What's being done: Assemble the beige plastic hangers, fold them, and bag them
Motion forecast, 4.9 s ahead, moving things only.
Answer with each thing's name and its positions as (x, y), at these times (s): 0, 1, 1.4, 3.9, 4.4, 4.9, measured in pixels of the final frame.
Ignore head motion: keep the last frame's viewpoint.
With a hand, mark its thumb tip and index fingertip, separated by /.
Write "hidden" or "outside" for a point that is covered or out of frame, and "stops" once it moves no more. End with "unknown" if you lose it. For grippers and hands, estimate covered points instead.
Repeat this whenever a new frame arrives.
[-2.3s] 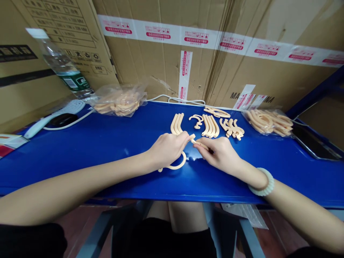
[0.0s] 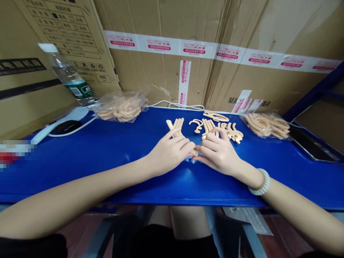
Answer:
beige curved hanger arm: (176, 135) (173, 129) (172, 128) (171, 123) stops
beige hanger hook: (206, 140) (214, 127) (198, 121) (193, 126) stops
left hand: (192, 151)/(190, 153) (173, 137)/(174, 139) (170, 142)/(178, 142) (189, 153)/(188, 133) stops
right hand: (194, 156)/(195, 152) (207, 130)/(205, 130) (198, 129)/(196, 129) unknown

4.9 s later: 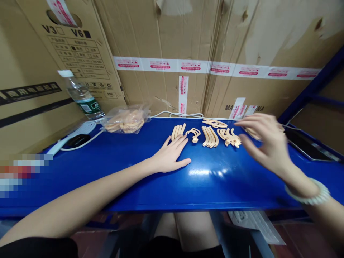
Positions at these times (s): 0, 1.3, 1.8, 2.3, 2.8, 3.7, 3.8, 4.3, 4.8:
beige folding hanger: (215, 123) (215, 123) (215, 123) (217, 113) (196, 146) (195, 145) (197, 146) (196, 152) (192, 158)
beige hanger end piece: hidden hidden hidden hidden hidden hidden hidden (215, 138) (215, 145)
left hand: (191, 160)/(189, 139) (191, 160)/(187, 139) (189, 157)/(186, 138) (191, 150)/(191, 132) (189, 143)/(188, 146) (181, 136)/(184, 133) (183, 139)/(186, 135) (195, 149)/(197, 148) (195, 154)/(195, 158)

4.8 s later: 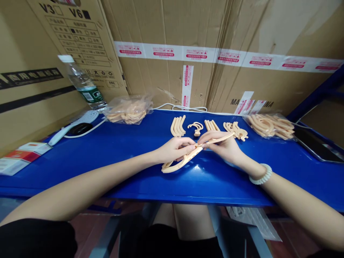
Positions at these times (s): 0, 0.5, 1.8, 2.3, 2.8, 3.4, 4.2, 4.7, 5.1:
beige folding hanger: (193, 150) (184, 158) (183, 152) (185, 147) (187, 144) (187, 137) stops
beige hanger end piece: (218, 139) (216, 137) (243, 124) (237, 124) hidden hidden hidden hidden hidden
beige curved hanger arm: hidden hidden hidden hidden hidden (212, 135) (231, 129) (224, 134) (220, 132)
left hand: (197, 148)/(197, 151) (195, 145)/(196, 153) (190, 136)/(193, 137) (187, 131)/(192, 130) (186, 127)/(194, 130) (190, 132)/(193, 136) (188, 130)/(189, 141) (191, 136)/(191, 139) (190, 136)/(192, 139)
right hand: (201, 143)/(198, 145) (202, 142)/(199, 146) (242, 128)/(240, 122) (239, 122)/(234, 120) (194, 157)/(192, 159) (196, 149)/(199, 151) (223, 129)/(222, 127) (228, 137)/(221, 138) (222, 142)/(219, 140)

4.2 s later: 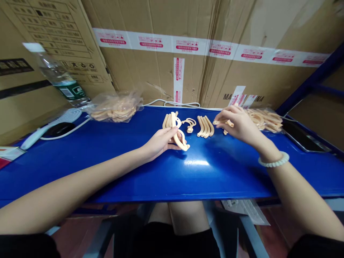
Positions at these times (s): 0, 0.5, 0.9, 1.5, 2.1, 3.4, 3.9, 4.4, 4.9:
beige folding hanger: (178, 134) (178, 133) (178, 132) (178, 132) (180, 130) (175, 146) stops
beige curved hanger arm: (224, 123) (217, 129) (213, 127) (212, 127) hidden (210, 123) stops
beige hanger hook: hidden hidden hidden hidden (187, 141) (179, 155) (177, 155) (179, 158) (179, 154)
left hand: (180, 126)/(182, 137) (183, 133)/(184, 136) (182, 133)/(184, 136) (183, 132)/(184, 135) (185, 139)/(186, 126) (185, 141)/(189, 136) (185, 139)/(180, 143) (186, 139)/(180, 141) (183, 133)/(183, 137)
right hand: (215, 124)/(215, 122) (221, 132)/(214, 133) (215, 137)/(213, 135) (216, 138)/(210, 132) (199, 141)/(186, 131) (193, 139)/(194, 145) (190, 139)/(195, 150) (193, 139)/(200, 152) (196, 135)/(199, 143)

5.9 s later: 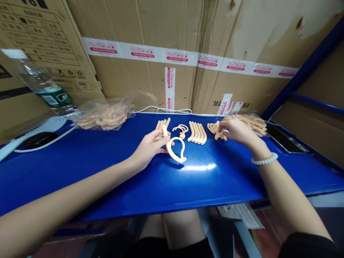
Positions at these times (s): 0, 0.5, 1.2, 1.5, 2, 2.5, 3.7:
beige folding hanger: (170, 145) (170, 144) (173, 141) (169, 143) (166, 141) (156, 128) (155, 126)
beige hanger hook: (182, 144) (183, 142) (193, 132) (190, 141) (190, 150) (195, 134) (188, 129)
left hand: (174, 136)/(171, 135) (173, 134)/(171, 133) (171, 136)/(172, 122) (181, 151)/(179, 150) (176, 149)/(176, 153) (155, 134)/(159, 137) (175, 152)/(172, 133)
right hand: (226, 130)/(220, 132) (183, 160)/(176, 151) (184, 150)/(184, 148) (181, 153)/(183, 151) (180, 155)/(182, 152) (190, 136)/(190, 133) (186, 149)/(191, 128)

